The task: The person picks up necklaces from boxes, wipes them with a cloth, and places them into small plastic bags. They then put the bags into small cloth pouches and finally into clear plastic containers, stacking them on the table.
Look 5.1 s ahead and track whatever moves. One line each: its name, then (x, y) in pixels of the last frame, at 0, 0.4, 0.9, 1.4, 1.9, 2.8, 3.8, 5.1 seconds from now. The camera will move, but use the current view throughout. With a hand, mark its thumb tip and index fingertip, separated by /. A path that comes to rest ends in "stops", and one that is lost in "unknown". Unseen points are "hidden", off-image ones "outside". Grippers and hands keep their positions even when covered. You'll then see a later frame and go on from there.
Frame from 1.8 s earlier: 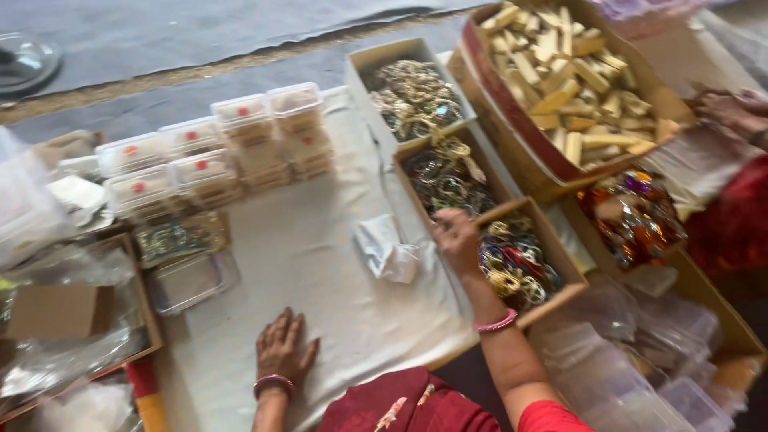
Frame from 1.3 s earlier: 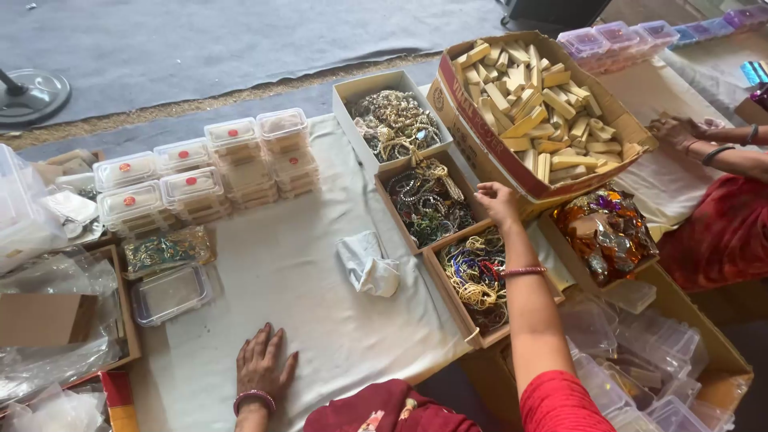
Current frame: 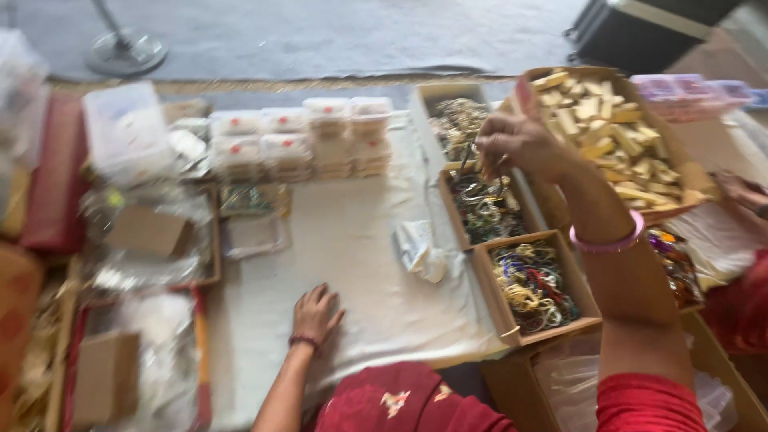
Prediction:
dark beaded necklace: (470, 162) (344, 281) (339, 294) (319, 313) (382, 252) (365, 259) (361, 267) (341, 279)
white wiping cloth: (419, 251) (421, 251) (424, 240) (418, 250) (450, 220) (340, 266) (321, 283) (385, 239)
left hand: (342, 311)/(334, 293) (289, 312)/(281, 304) (336, 268)/(344, 252) (343, 264)/(345, 262) (364, 256)/(361, 254) (328, 291)/(324, 285) (313, 318)/(310, 303) (309, 314)/(308, 303)
right hand: (481, 139)/(481, 148) (399, 238)/(407, 230) (416, 264)/(416, 246) (426, 268)/(418, 255) (446, 245)/(444, 234) (362, 284)/(344, 269) (345, 297)/(326, 286) (392, 259)/(384, 244)

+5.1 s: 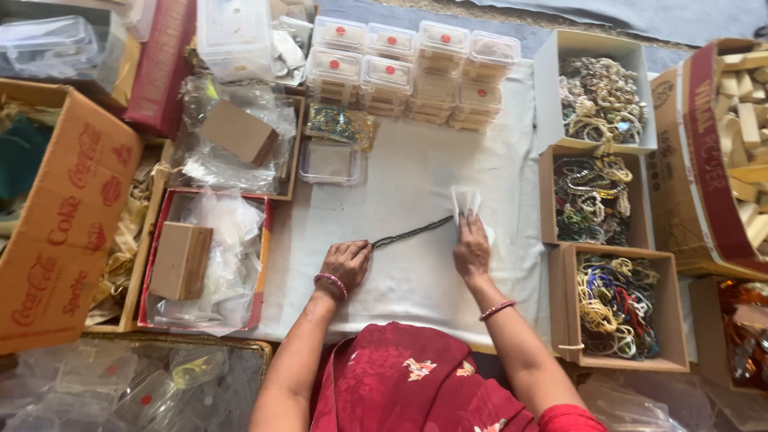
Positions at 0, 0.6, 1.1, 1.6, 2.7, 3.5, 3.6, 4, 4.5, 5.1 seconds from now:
dark beaded necklace: (408, 234) (411, 234) (432, 220) (388, 232) (432, 224) (397, 243) (397, 249) (402, 234) (407, 236) (395, 230)
white wiping cloth: (468, 210) (501, 215) (504, 206) (418, 215) (514, 233) stops
left hand: (366, 256)/(368, 245) (364, 252)/(369, 241) (401, 209)/(410, 209) (358, 244)/(359, 241) (415, 228)/(416, 225) (388, 237)/(389, 236) (393, 243)/(393, 241) (400, 224)/(409, 222) (401, 232)/(408, 243) (402, 228)/(397, 237)
right hand: (465, 232)/(463, 213) (498, 237)/(496, 220) (490, 228)/(496, 214) (426, 239)/(416, 218) (416, 238)/(421, 222) (417, 243)/(409, 238) (417, 237)/(413, 234) (394, 258)/(390, 251) (418, 227)/(416, 231) (398, 251)/(396, 247)

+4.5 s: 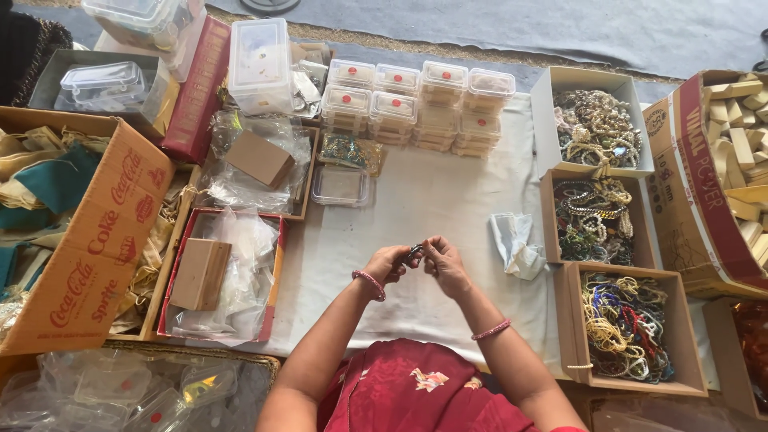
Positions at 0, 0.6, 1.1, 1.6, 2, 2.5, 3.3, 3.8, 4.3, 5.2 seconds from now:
dark beaded necklace: (415, 251) (403, 245) (405, 268) (404, 257) (403, 265) (407, 257) (421, 270) (405, 273) (410, 273) (424, 286)
small clear plastic bag: hidden hidden hidden hidden hidden hidden hidden (381, 238) (399, 250) (408, 267)
left hand: (409, 248)/(416, 257) (410, 243)/(406, 253) (408, 253)/(410, 268) (401, 257)/(402, 256) (403, 256)/(399, 261) (407, 261)/(401, 252) (222, 216)/(215, 216) (378, 233)/(375, 221) (400, 248)/(391, 246) (407, 282)/(417, 239)
right hand: (425, 242)/(424, 246) (408, 266)/(406, 262) (407, 266)/(408, 262) (402, 263)/(398, 243) (402, 264)/(398, 248) (413, 254)/(407, 245) (426, 263)/(418, 256) (408, 264)/(401, 257) (414, 256)/(405, 256) (407, 269)/(407, 275)

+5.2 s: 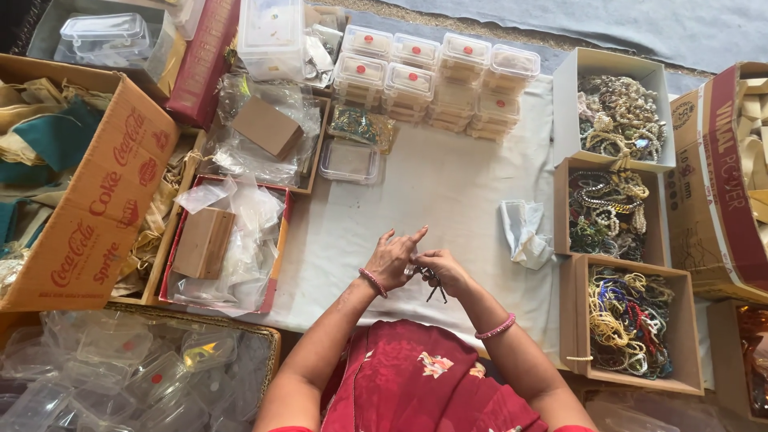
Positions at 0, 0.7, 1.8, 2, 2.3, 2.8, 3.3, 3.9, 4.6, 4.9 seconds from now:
dark beaded necklace: (430, 276) (429, 271) (439, 277) (434, 275) (429, 263) (426, 256) (418, 255) (420, 253) (413, 258) (414, 257)
left hand: (412, 271)/(425, 228) (409, 242)/(407, 238) (422, 267)/(413, 236) (433, 291)/(422, 227) (433, 279)/(422, 242) (416, 259)/(412, 246) (419, 259)/(408, 247) (415, 261)/(410, 245) (421, 252)/(412, 241) (423, 253)/(417, 244)
right hand: (414, 257)/(412, 263) (413, 250)/(414, 253) (421, 248)/(425, 251) (419, 251)/(422, 252) (418, 254)/(422, 256) (415, 254)/(421, 255) (413, 259)/(416, 248) stops

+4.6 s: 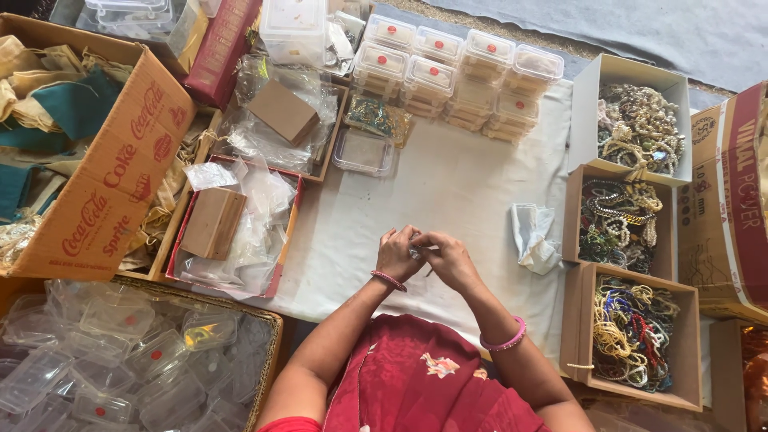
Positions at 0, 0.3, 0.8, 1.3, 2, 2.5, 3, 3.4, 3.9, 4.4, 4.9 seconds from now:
left hand: (427, 248)/(420, 236) (429, 249)/(424, 239) (421, 254)/(422, 240) (426, 247)/(427, 230) (429, 250)/(415, 214) (415, 240)/(415, 216) (417, 237)/(414, 238) (416, 236)/(420, 228) (422, 242)/(423, 234) stops
right hand: (422, 251)/(417, 242) (417, 250)/(420, 243) (427, 251)/(428, 243) (424, 247)/(423, 242) (417, 257)/(414, 242) (426, 246)/(424, 233) (425, 249)/(432, 240) (439, 237)/(441, 234) (444, 234)/(441, 228) (442, 234)/(440, 229) (436, 244)/(431, 239)

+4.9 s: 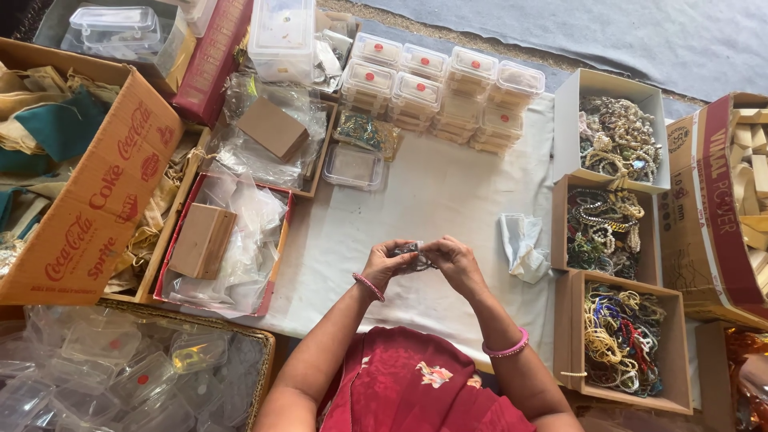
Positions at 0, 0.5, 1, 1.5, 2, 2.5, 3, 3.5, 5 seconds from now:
dark beaded necklace: (413, 257) (408, 255) (406, 252) (404, 244) (415, 252) (418, 252) (412, 252) (455, 251) (450, 245)
small clear plastic bag: (413, 256) (409, 254) (407, 250) (406, 243) (415, 251) (419, 250) (413, 251) (455, 250) (452, 244)
left hand: (412, 253)/(415, 244) (411, 249)/(413, 242) (412, 245)/(413, 240) (414, 238)/(412, 233) (415, 242)/(418, 244) (418, 245)/(416, 246) (427, 261)/(420, 247) (270, 203)/(255, 189) (55, 167)/outside
right hand: (427, 254)/(422, 249) (423, 254)/(430, 245) (423, 252)/(432, 246) (417, 255)/(427, 245) (421, 254)/(425, 245) (429, 251)/(423, 245) (430, 251)/(427, 253) (461, 257)/(462, 257) (470, 243)/(465, 243)

